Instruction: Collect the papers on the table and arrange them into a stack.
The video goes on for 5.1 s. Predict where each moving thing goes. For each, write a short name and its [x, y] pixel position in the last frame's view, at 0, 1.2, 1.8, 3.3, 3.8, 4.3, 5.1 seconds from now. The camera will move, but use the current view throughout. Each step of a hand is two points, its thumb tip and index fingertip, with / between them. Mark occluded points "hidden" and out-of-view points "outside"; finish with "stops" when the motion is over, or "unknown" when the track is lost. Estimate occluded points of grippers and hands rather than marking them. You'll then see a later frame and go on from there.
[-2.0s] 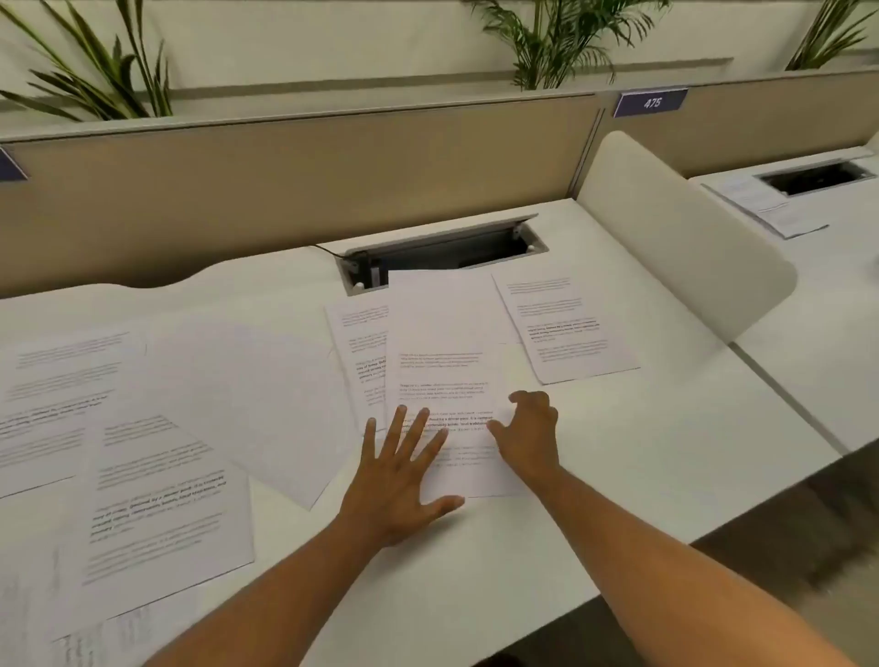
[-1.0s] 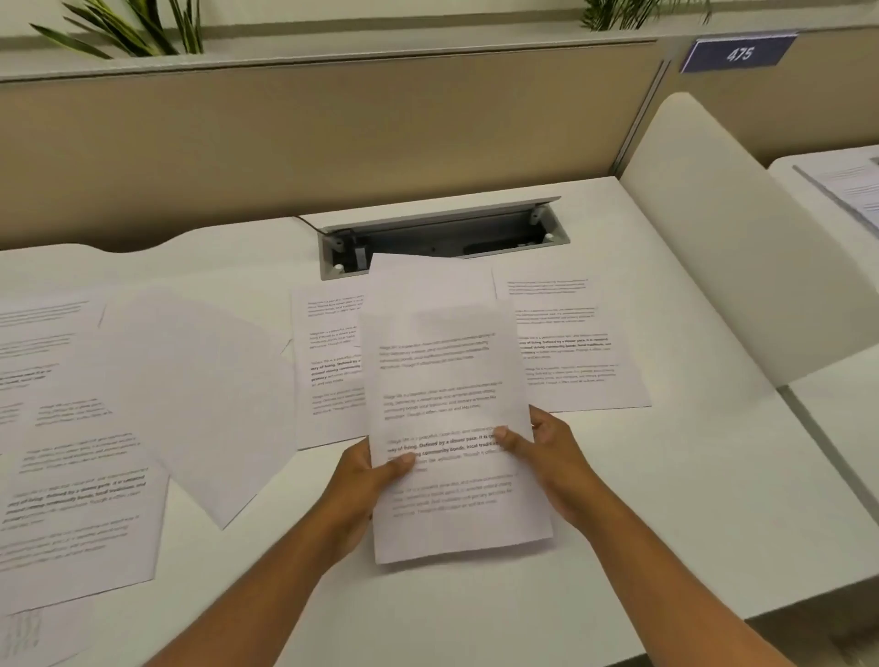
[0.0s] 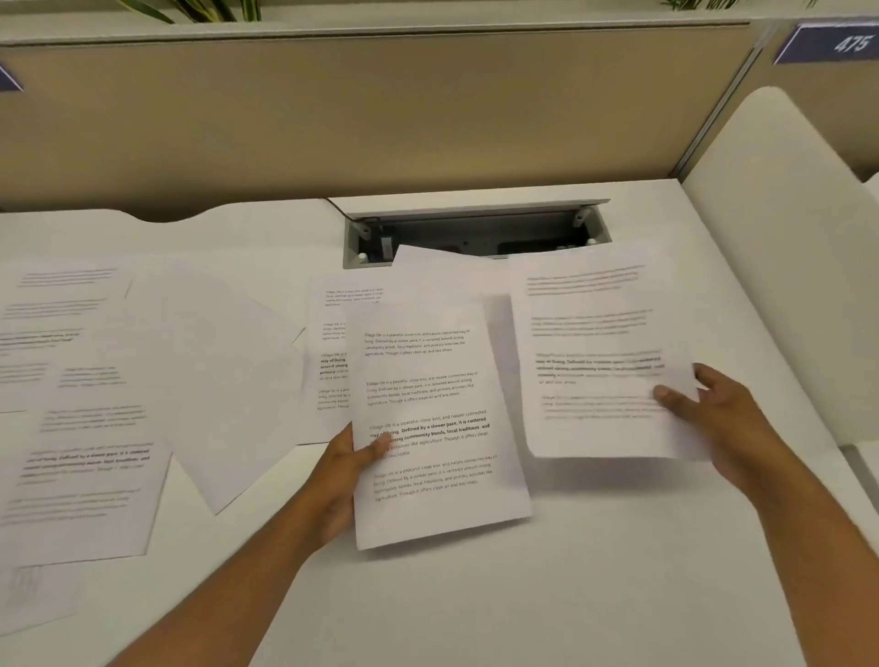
printed paper sheet: [604, 352] [389, 409] [351, 405] [198, 422] [153, 422] hidden hidden
printed paper sheet: [456, 282] [456, 282] [474, 288] [391, 344] [254, 390] [165, 434] outside
left hand: [392, 437]/[392, 412] [341, 439]/[342, 414] [302, 435]/[301, 404] [124, 467]/[135, 425] [141, 457]/[146, 421] [68, 481]/[83, 449] outside
right hand: [653, 392]/[653, 371] [516, 288]/[554, 258] [520, 268]/[536, 252] [422, 357]/[432, 346] [296, 404]/[304, 395] [187, 458]/[218, 410] [292, 423]/[314, 405]

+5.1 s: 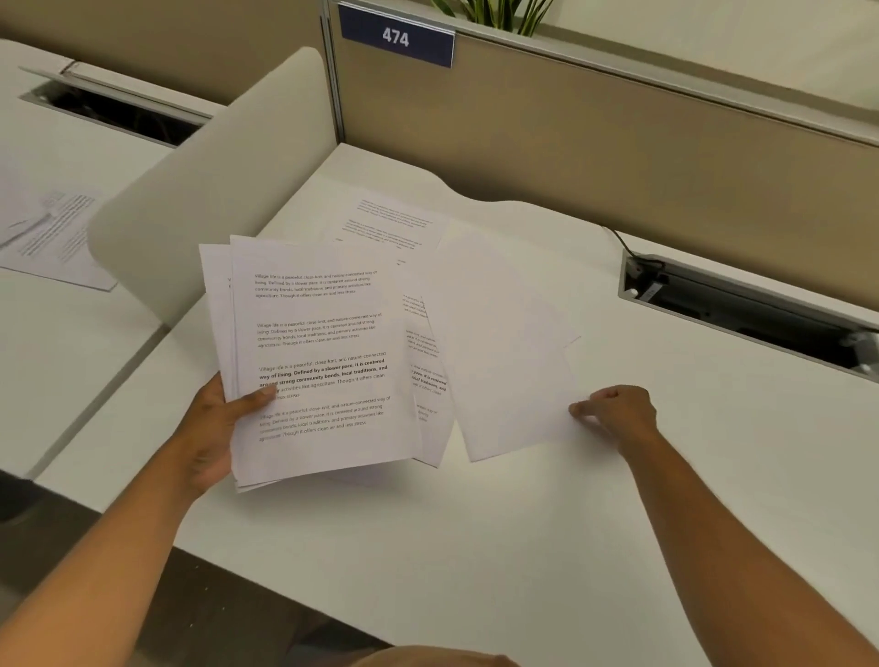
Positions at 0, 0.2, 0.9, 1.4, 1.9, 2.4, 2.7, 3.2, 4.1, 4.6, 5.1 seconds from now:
printed paper sheet: [324, 360] [318, 356] [309, 350] [291, 341] [299, 342] [305, 346] [303, 348] [347, 346] hidden hidden hidden
printed paper sheet: [503, 355] [497, 351] [536, 298] [450, 370] [442, 375] [430, 370] [432, 358] [499, 334] [394, 359] [328, 356] [309, 344]
printed paper sheet: hidden hidden [496, 298] [496, 298] [496, 298] [496, 298] [496, 298] [496, 298] [496, 298] [487, 309] [473, 159]
left hand: [273, 390]/[275, 356] [267, 385]/[267, 352] [257, 380]/[260, 347] [237, 378]/[241, 341] [245, 380]/[248, 347] [250, 380]/[254, 348] [249, 380]/[252, 349] [305, 373]/[305, 342] [345, 391]/[335, 359] [272, 369]/[274, 346] [245, 353]/[251, 333]
right hand: [571, 414]/[593, 408] [558, 391]/[590, 397] [592, 322]/[590, 303] [427, 431]/[412, 425] [460, 404]/[510, 373] [422, 395]/[468, 368] [444, 379]/[459, 365] [532, 360]/[539, 350] [484, 344]/[486, 355] [521, 335]/[571, 321] [492, 228]/[487, 206]

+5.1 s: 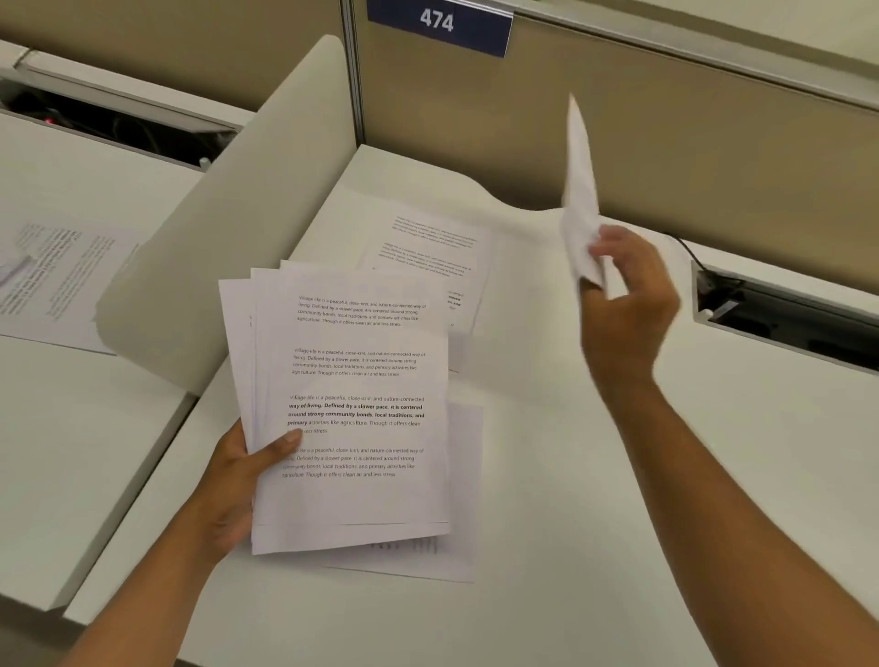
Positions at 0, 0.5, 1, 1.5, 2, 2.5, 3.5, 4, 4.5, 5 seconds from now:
printed paper sheet: [360, 402] [340, 415] [345, 422] [353, 425] [363, 420] [359, 382] hidden hidden hidden hidden
printed paper sheet: [582, 199] [459, 304] [465, 300] [402, 274] [512, 264] [475, 374] [415, 360] [427, 364] [446, 352] [471, 369]
printed paper sheet: [431, 261] [431, 261] [431, 261] [460, 249] hidden hidden hidden hidden hidden hidden
printed paper sheet: [412, 553] [412, 553] [412, 553] [412, 553] [412, 553] [412, 553] [412, 553] [396, 626] [683, 437] outside
left hand: [298, 435]/[299, 404] [278, 455]/[278, 422] [282, 460]/[285, 426] [288, 458]/[290, 426] [300, 450]/[298, 420] [362, 417]/[355, 389] [341, 416]/[332, 371] [354, 416]/[348, 375] [379, 409]/[370, 368] [498, 405]/[478, 370]
right hand: [598, 280]/[593, 255] [437, 383]/[438, 364] [479, 323]/[520, 302] [439, 311]/[482, 293] [540, 290]/[548, 288] [535, 407]/[527, 400] unknown

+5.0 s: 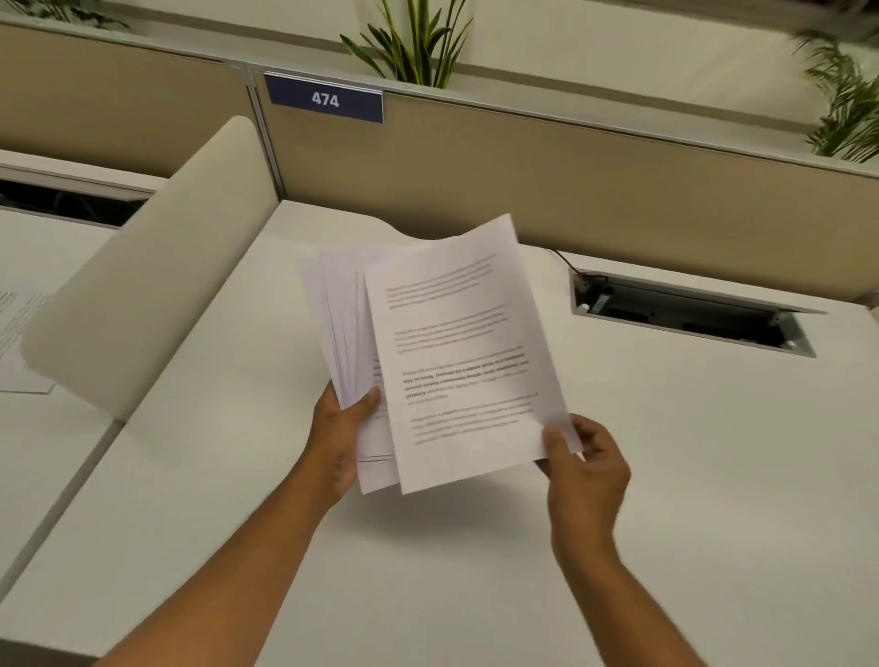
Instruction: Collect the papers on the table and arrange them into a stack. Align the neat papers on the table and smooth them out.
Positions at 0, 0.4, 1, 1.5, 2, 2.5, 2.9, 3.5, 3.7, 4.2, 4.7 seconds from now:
printed paper sheet: [464, 355] [515, 367] [594, 419] [647, 407] [659, 402] [666, 418] [670, 417] [672, 424] [679, 428] [661, 421] [652, 419]
left hand: [382, 385]/[369, 362] [454, 399]/[433, 378] [528, 431]/[515, 396] [586, 392]/[566, 357] [597, 395]/[585, 366] [604, 402]/[587, 375] [610, 391]/[603, 374] [614, 404]/[603, 378] [602, 398]/[603, 372] [606, 404]/[594, 376] [591, 405]/[583, 377]
right hand: [552, 431]/[559, 421] [576, 450]/[591, 445] [614, 388]/[606, 365] [636, 404]/[660, 361] [652, 403]/[669, 374] [648, 418]/[673, 391] [642, 421]/[662, 392] [693, 386]/[786, 312] [616, 394]/[638, 316] [692, 384]/[736, 310] [704, 407]/[804, 357]

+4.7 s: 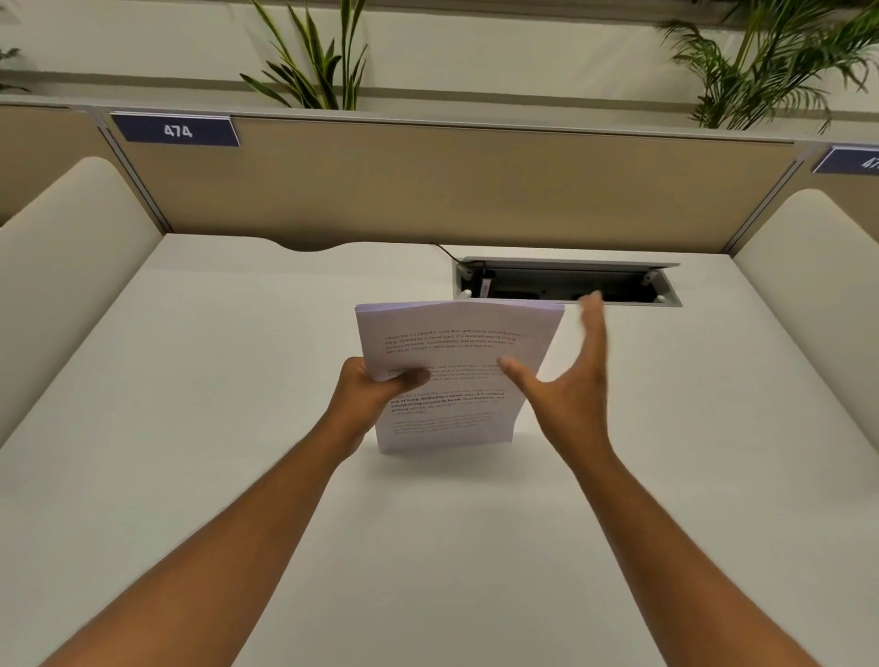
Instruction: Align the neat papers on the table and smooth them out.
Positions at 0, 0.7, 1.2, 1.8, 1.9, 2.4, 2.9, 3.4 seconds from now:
printed paper sheet: [453, 374] [454, 370] [456, 373] [403, 376] [394, 379] [366, 346] [367, 307] [367, 310]
left hand: [426, 374]/[419, 351] [432, 380]/[421, 355] [434, 382]/[424, 353] [377, 377]/[376, 365] [353, 369]/[360, 359] [307, 339]/[311, 332] [319, 299]/[322, 295] [317, 311]/[314, 307]
right hand: [502, 356]/[581, 296] [485, 377]/[487, 352] [481, 378]/[486, 351] [444, 382]/[447, 369] [434, 381]/[437, 369] [399, 346]/[407, 341] [395, 305]/[407, 304] [420, 317]/[420, 317]

